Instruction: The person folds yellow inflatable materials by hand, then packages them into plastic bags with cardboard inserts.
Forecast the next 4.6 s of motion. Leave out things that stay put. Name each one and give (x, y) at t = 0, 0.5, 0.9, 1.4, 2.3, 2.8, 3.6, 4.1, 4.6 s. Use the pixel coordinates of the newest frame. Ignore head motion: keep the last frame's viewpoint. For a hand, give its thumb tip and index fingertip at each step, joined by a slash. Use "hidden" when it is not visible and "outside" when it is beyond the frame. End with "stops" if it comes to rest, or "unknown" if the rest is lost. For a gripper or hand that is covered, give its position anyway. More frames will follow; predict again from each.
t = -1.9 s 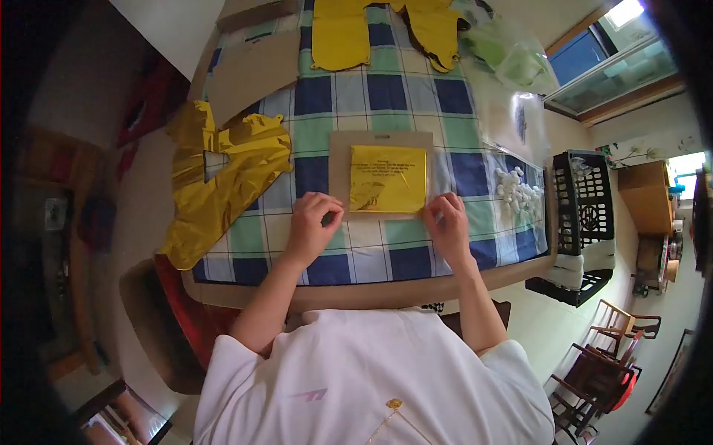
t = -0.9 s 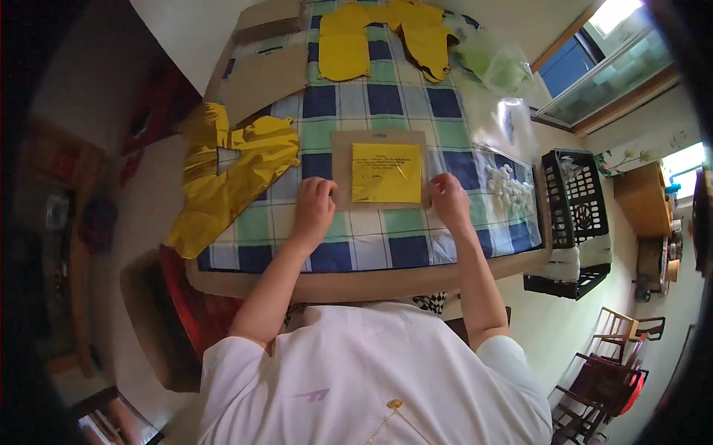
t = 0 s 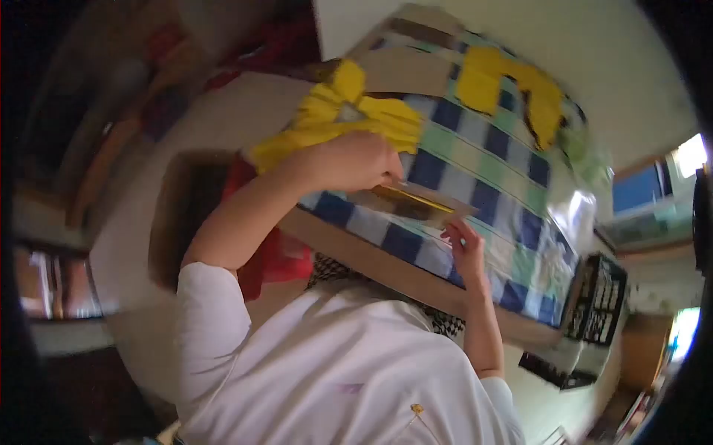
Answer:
packaged gold balloon with cardboard backing: (414, 202) (165, 210) (190, 246) (212, 248) hidden hidden hidden hidden hidden
left hand: (387, 183)/(389, 181) (133, 206)/(138, 205) (170, 243)/(175, 240) (204, 247)/(204, 247) (224, 248)/(224, 249) (219, 248)/(219, 248) (388, 82)/(393, 76) (401, 151)/(405, 135) (395, 147)/(399, 139)
right hand: (451, 230)/(448, 222) (466, 223)/(461, 219) (462, 227)/(459, 222) (463, 227)/(458, 221) (463, 229)/(460, 223) (463, 231)/(460, 225) (470, 214)/(468, 207) (460, 195)/(458, 188) (414, 163)/(413, 137)

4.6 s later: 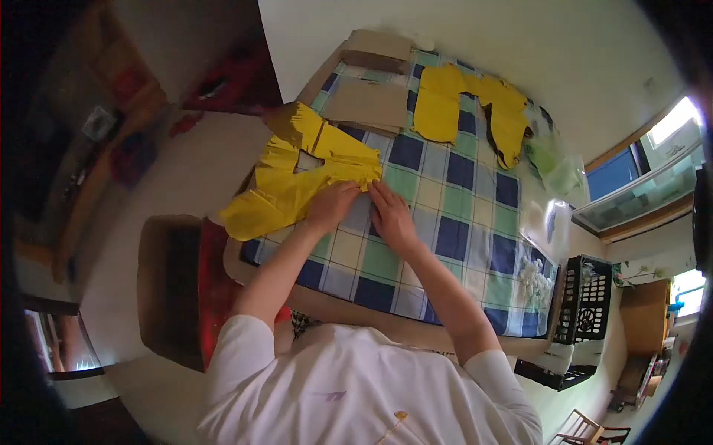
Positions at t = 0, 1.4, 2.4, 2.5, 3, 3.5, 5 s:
gold foil letter A balloon: (310, 180) (183, 158) (440, 230) (444, 230) (464, 223) stops
gold foil arch-shaped letter balloon: (499, 100) (499, 100) (499, 100) (499, 100) (499, 100) (498, 101) (523, 99)
left hand: (355, 198)/(358, 189) (135, 148)/(123, 152) (424, 321)/(426, 315) (428, 319)/(426, 312) (433, 263)/(444, 240) (432, 261)/(440, 239) (435, 227)/(444, 213)
right hand: (376, 212)/(372, 187) (374, 210)/(367, 188) (497, 243)/(507, 233) (499, 233)/(512, 222) (538, 230)/(555, 221) (505, 162)/(507, 160) (572, 100)/(570, 93)

